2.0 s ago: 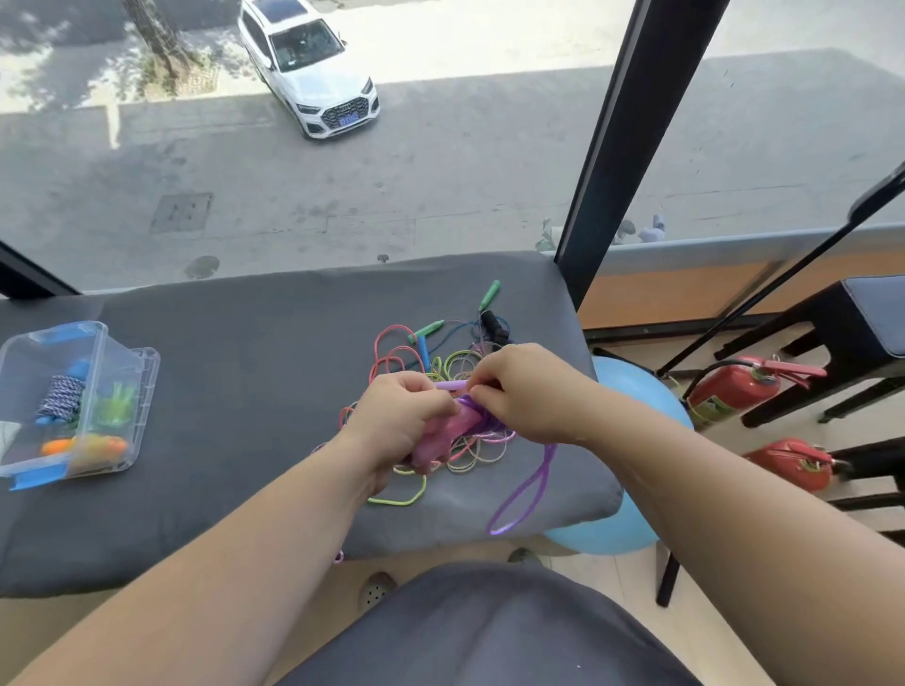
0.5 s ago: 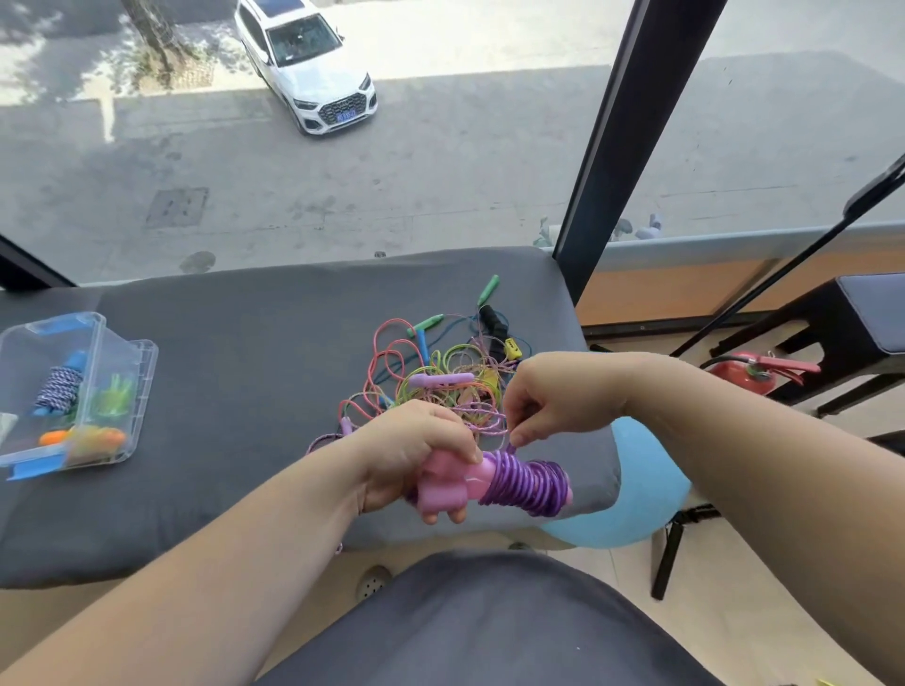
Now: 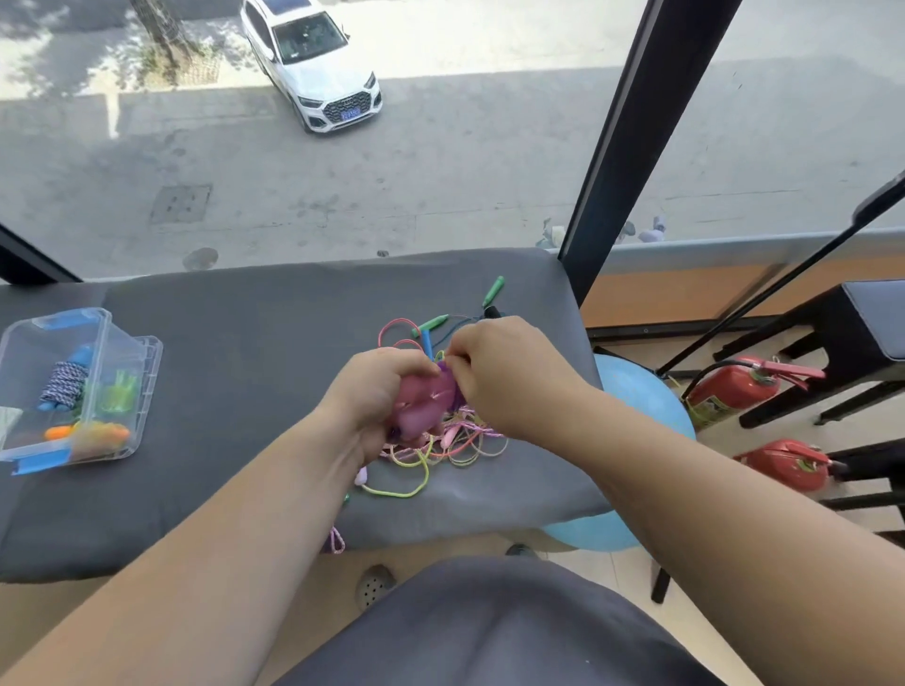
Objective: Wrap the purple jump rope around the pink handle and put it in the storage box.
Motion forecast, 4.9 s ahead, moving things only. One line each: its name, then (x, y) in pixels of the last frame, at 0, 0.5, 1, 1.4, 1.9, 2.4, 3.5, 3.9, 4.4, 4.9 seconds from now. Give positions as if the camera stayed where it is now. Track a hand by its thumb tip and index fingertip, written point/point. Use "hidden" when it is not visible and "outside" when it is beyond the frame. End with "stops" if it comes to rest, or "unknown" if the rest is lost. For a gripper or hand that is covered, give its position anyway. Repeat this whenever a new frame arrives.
purple jump rope with pink handles: (431, 396) (454, 324) (471, 333) (486, 333) (504, 337) (448, 361) (455, 377) (463, 369) (471, 375) (469, 381)
left hand: (436, 374)/(435, 369) (431, 315)/(441, 317) (452, 319)/(490, 335) (457, 335)/(492, 334) (461, 264)/(493, 324) (421, 267)/(453, 305) (515, 362)/(500, 338) (488, 338)/(486, 333) (495, 370)/(499, 344) (489, 377)/(486, 345)
right hand: (457, 353)/(466, 373) (500, 370)/(503, 376) (518, 357)/(509, 319) (507, 361)/(515, 322) (493, 332)/(512, 334) (482, 350)/(478, 349) (504, 335)/(515, 322) (503, 348)/(496, 336) (517, 339)/(507, 338) (517, 331)/(504, 312)

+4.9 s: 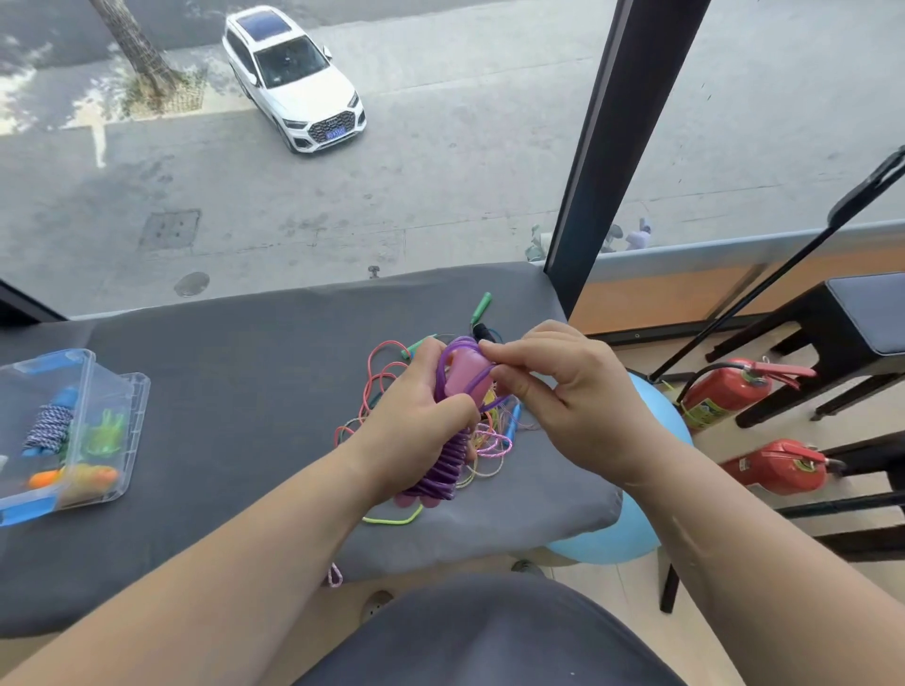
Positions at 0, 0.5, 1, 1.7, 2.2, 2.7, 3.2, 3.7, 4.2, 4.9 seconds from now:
purple jump rope with pink handles: (451, 417) (465, 438) (463, 427) (479, 430) (477, 392) (488, 372) (491, 377) (476, 373) (473, 421) (504, 436)
left hand: (471, 412)/(467, 378) (476, 455)/(474, 420) (474, 450)/(473, 402) (465, 463)/(467, 422) (502, 418)/(457, 381) (485, 382)/(454, 322) (500, 391)/(464, 329) (491, 382)/(462, 361) (480, 354)/(496, 361) (495, 369)/(494, 378)
right hand: (496, 365)/(482, 345) (507, 406)/(510, 402) (509, 392)/(487, 381) (513, 425)/(523, 417) (498, 394)/(494, 375) (477, 393)/(502, 364) (490, 392)/(497, 381) (482, 380)/(483, 377) (479, 369)/(484, 371) (502, 392)/(521, 352)

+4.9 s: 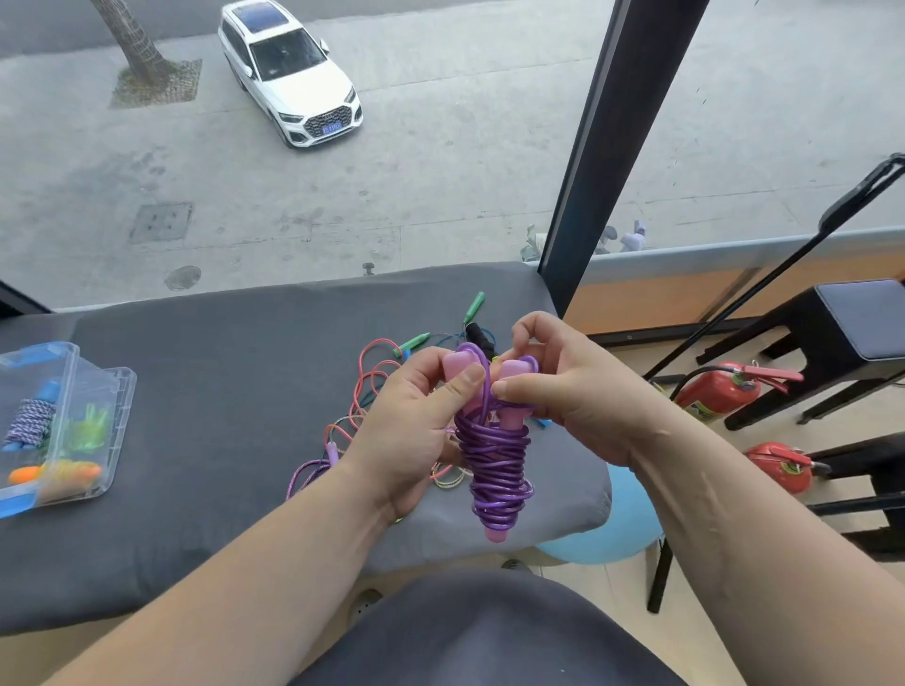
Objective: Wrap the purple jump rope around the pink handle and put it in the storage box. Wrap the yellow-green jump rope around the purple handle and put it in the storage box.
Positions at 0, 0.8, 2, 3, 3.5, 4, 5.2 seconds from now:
purple jump rope with pink handles: (492, 438) (499, 415) outside outside (73, 397) (81, 404) (81, 404)
left hand: (484, 370)/(483, 379) (471, 369)/(479, 359) outside outside outside outside (247, 514)/(256, 488)
right hand: (491, 393)/(511, 354) (500, 351)/(507, 332) outside outside/(0, 404) (64, 418)/(89, 391) outside/(19, 405) (306, 526)/(339, 510)

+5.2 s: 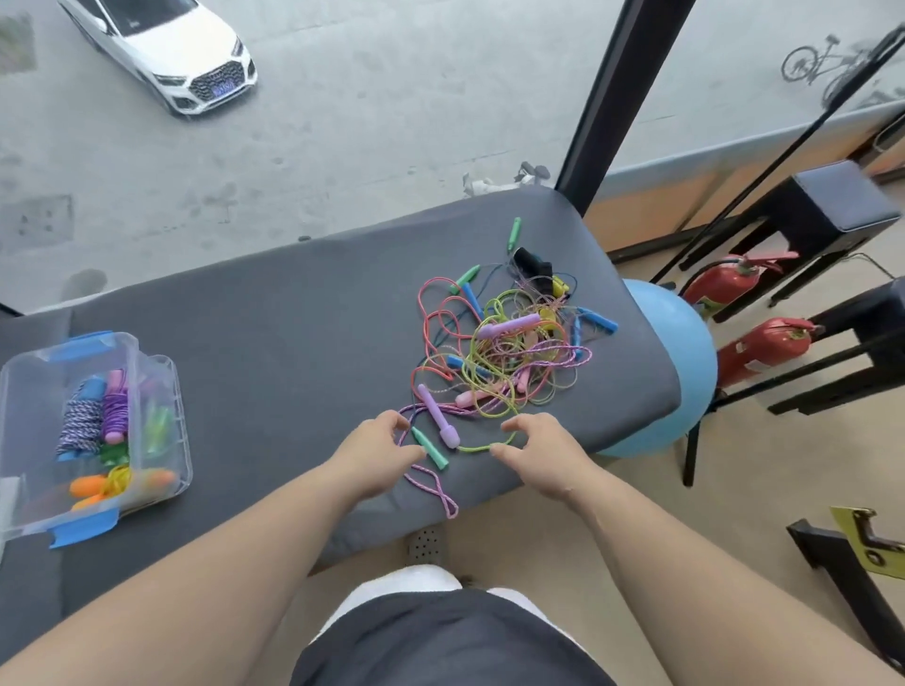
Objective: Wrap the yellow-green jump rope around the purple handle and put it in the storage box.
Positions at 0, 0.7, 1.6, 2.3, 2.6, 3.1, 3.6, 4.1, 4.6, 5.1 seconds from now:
yellow-green jump rope with purple handles: (485, 373) (485, 373) (504, 351) (582, 298) (574, 322) (545, 329) (566, 264) (589, 212) (521, 199) (629, 243)
left hand: (420, 448)/(408, 427) (486, 391)/(475, 393) (484, 381)/(493, 382) (557, 256)/(571, 264) (570, 268)/(576, 276) (556, 289)/(564, 295) (624, 274)/(590, 246) (639, 138)/(624, 154) (461, 101)/(471, 135) (646, 244)/(628, 237)
right hand: (490, 443)/(502, 426) (535, 345)/(534, 338) (562, 332)/(572, 326) (679, 305)/(684, 311) (658, 344)/(630, 312) (552, 341)/(546, 353) (589, 206)/(591, 216) (643, 200)/(596, 156) (599, 181)/(612, 216) outside

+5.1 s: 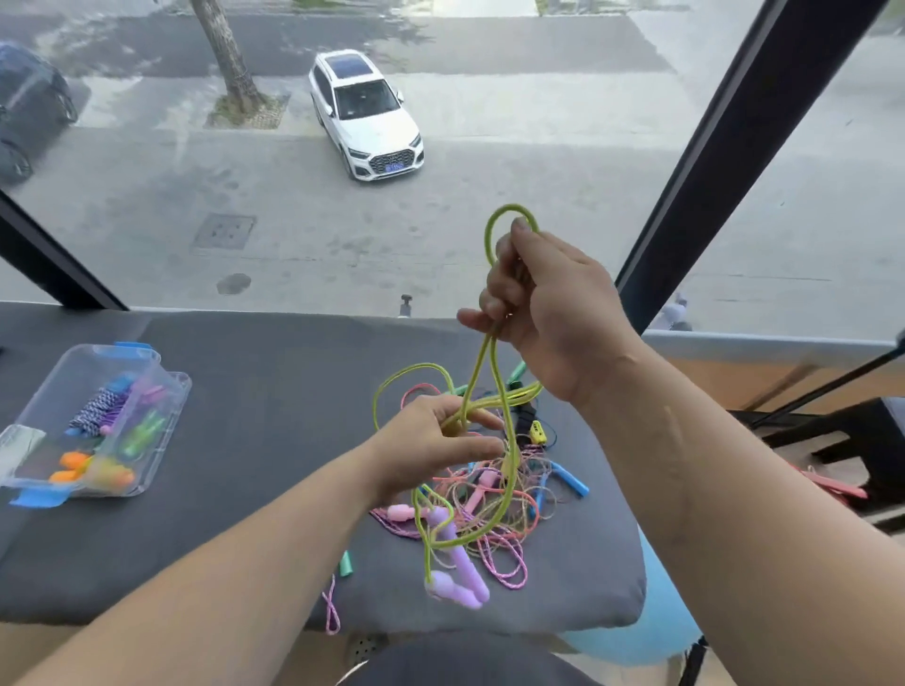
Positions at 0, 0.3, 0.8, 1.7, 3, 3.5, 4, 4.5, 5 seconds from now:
yellow-green jump rope with purple handles: (471, 438) (487, 410) (428, 480) (484, 472) (467, 471) (419, 446) (412, 440) (399, 425) (404, 429)
left hand: (499, 444)/(497, 428) (423, 417)/(422, 414) (435, 377)/(423, 398) (494, 539)/(474, 482) (455, 505)/(477, 467) (446, 456)/(434, 432) (456, 419)/(435, 412) (433, 397)/(422, 394) (434, 417)/(420, 409)
right hand: (506, 225)/(503, 261) (571, 296)/(577, 335) (459, 492)/(463, 427) (542, 390)/(529, 410) (498, 451)/(511, 484) (473, 450)/(475, 483) (450, 449)/(467, 468) (447, 458)/(469, 478) (439, 497)/(459, 489)

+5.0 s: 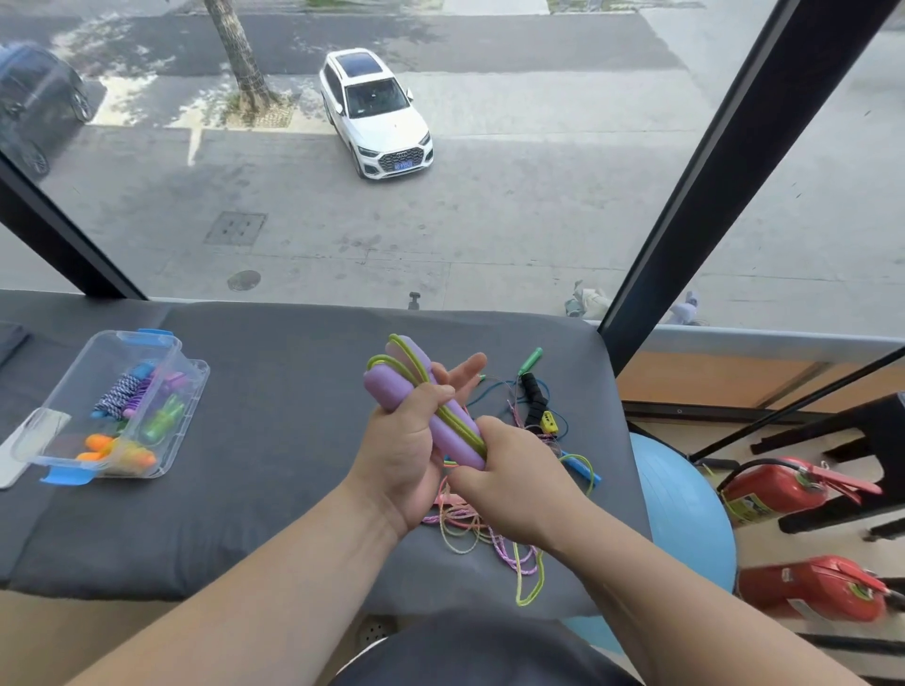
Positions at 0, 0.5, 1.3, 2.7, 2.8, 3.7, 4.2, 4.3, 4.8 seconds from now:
yellow-green jump rope with purple handles: (426, 403) (456, 471) (495, 483) (493, 479) (495, 478) (481, 553) (487, 511) (489, 480) (515, 452)
left hand: (455, 392)/(443, 383) (444, 438)/(442, 408) (484, 513)/(483, 476) (480, 511)/(474, 490) (478, 509)/(477, 491) (452, 569)/(457, 544) (458, 527)/(456, 509) (463, 499)/(460, 483) (505, 496)/(511, 478)
right hand: (459, 470)/(478, 463) (487, 496)/(496, 490) (530, 503)/(524, 488) (542, 485)/(560, 499) (548, 484)/(564, 499) (530, 493)/(544, 495) (527, 481)/(547, 495) (533, 462)/(552, 482) (562, 470)/(579, 482)

